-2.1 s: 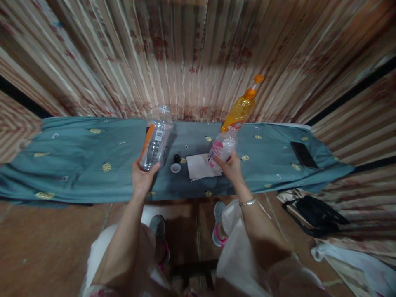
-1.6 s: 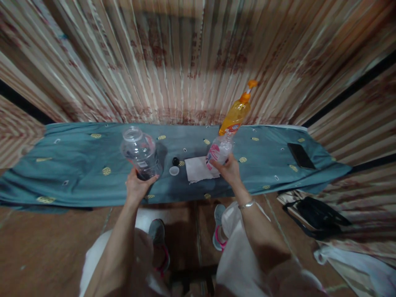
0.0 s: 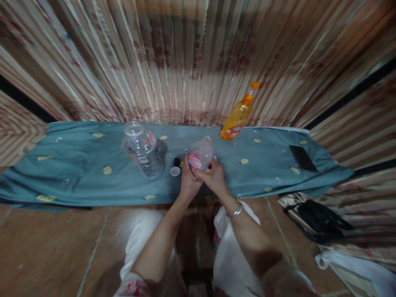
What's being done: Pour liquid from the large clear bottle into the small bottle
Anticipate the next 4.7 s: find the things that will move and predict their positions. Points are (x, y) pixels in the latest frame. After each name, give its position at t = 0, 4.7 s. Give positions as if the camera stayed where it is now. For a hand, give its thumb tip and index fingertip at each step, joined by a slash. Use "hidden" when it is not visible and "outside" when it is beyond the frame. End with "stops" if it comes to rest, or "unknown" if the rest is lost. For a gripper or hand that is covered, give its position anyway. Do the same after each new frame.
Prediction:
small bottle with pink label: (201, 156) (189, 159)
right hand: (192, 168)/(198, 159) (193, 147)/(191, 152)

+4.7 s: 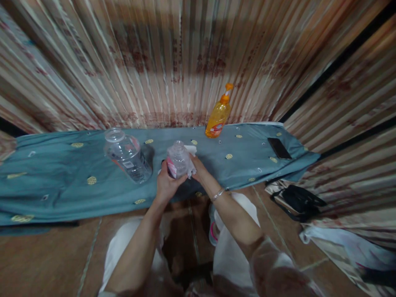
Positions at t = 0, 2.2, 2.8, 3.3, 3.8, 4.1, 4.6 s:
small bottle with pink label: (178, 160) (156, 156) (150, 161) (149, 166) (151, 167) (154, 167) (162, 165)
white paper tissue: (191, 160) hidden (178, 191) (206, 172) (196, 163) stops
left hand: (187, 175)/(172, 160) (175, 172)/(158, 161) (170, 171)/(151, 164) (170, 179)/(150, 170) (171, 180)/(152, 170) (172, 180)/(155, 170) (180, 179)/(163, 168)

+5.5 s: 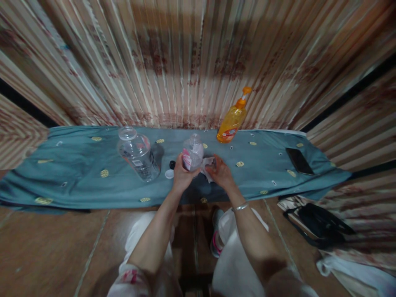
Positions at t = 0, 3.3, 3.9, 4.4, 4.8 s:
small black bottle cap: (172, 164) (196, 137) stops
left hand: (200, 169)/(187, 154) (205, 160)/(188, 143) stops
right hand: (207, 167)/(212, 155) (197, 141)/(194, 139) (194, 144)/(190, 135) (192, 140)/(192, 134) (190, 141)/(192, 131)

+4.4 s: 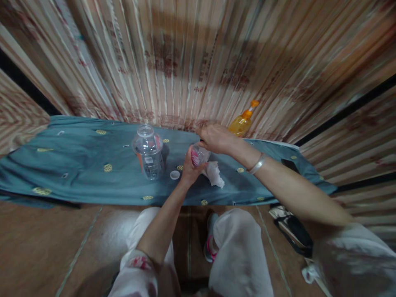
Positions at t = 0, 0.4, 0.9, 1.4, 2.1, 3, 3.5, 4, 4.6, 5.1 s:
small bottle with pink label: (199, 155) (200, 155) (200, 155) (200, 156) (199, 154) (197, 152) (208, 145) (239, 147) (242, 142) (242, 142)
small black bottle cap: (202, 140) (203, 140) (202, 139) hidden hidden (200, 134) (219, 123) (246, 125) stops
left hand: (207, 163)/(193, 146) (207, 164)/(193, 145) (207, 164)/(193, 145) (207, 164)/(193, 146) (208, 163)/(192, 146) (205, 163)/(192, 146) (207, 162)/(191, 146) (214, 165)/(208, 156) (233, 156)/(227, 145) (233, 156)/(227, 145)
right hand: (199, 142)/(199, 137) (197, 144)/(199, 134) (197, 142)/(200, 134) (197, 141)/(201, 135) (198, 140)/(199, 137) (195, 139)/(197, 131) (210, 128)/(209, 117) (237, 130)/(237, 121) (239, 131)/(239, 121) (239, 130)/(240, 121)

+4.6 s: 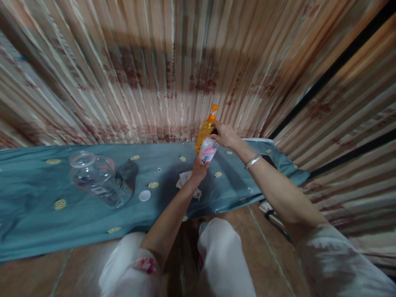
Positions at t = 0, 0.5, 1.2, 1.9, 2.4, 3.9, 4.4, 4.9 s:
large clear bottle with orange label: (102, 180) (102, 180) (102, 180) (111, 174) (122, 172) (148, 170) stops
small bottle with pink label: (208, 150) (208, 151) (201, 158) (206, 152) stops
white bottle cap: (145, 196) (145, 196) (146, 196) (146, 197) (149, 189) hidden (124, 160) (121, 163)
left hand: (211, 162)/(205, 151) (211, 162)/(204, 151) (166, 192)/(154, 171) (133, 183)/(74, 173) (137, 183)/(104, 170) (150, 183)/(132, 166) stops
right hand: (211, 136)/(209, 126) (211, 135)/(211, 126) (194, 143)/(196, 128) (146, 202)/(150, 189) (153, 193)/(152, 185) (146, 166)/(143, 168) (140, 164)/(148, 157) (141, 164)/(143, 161)

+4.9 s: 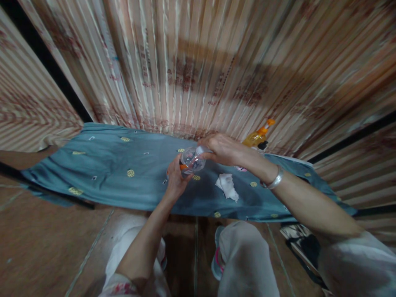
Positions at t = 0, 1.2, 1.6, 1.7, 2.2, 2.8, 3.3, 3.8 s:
large clear bottle with orange label: (192, 162) (186, 158) (184, 156) (185, 160) (199, 173) (202, 175) (203, 179) (208, 187)
white paper tissue: (227, 186) (227, 188) (219, 179) (220, 171) (214, 154) (214, 156) (218, 161) (222, 166)
white bottle cap: (200, 150) (196, 145) (186, 138) (188, 136) (200, 140) (196, 140) (201, 145) (210, 150)
left hand: (191, 173)/(181, 154) (190, 170)/(176, 150) (193, 168)/(174, 150) (194, 169)/(174, 150) (204, 177)/(192, 160) (200, 174)/(190, 161) (200, 174)/(190, 162) (205, 179)/(201, 170)
right hand: (198, 155)/(199, 153) (219, 168)/(220, 157) (222, 183)/(219, 172) (221, 176)/(219, 166) (212, 156)/(210, 145) (214, 160)/(210, 149) (215, 164)/(213, 153) (223, 161)/(215, 160)

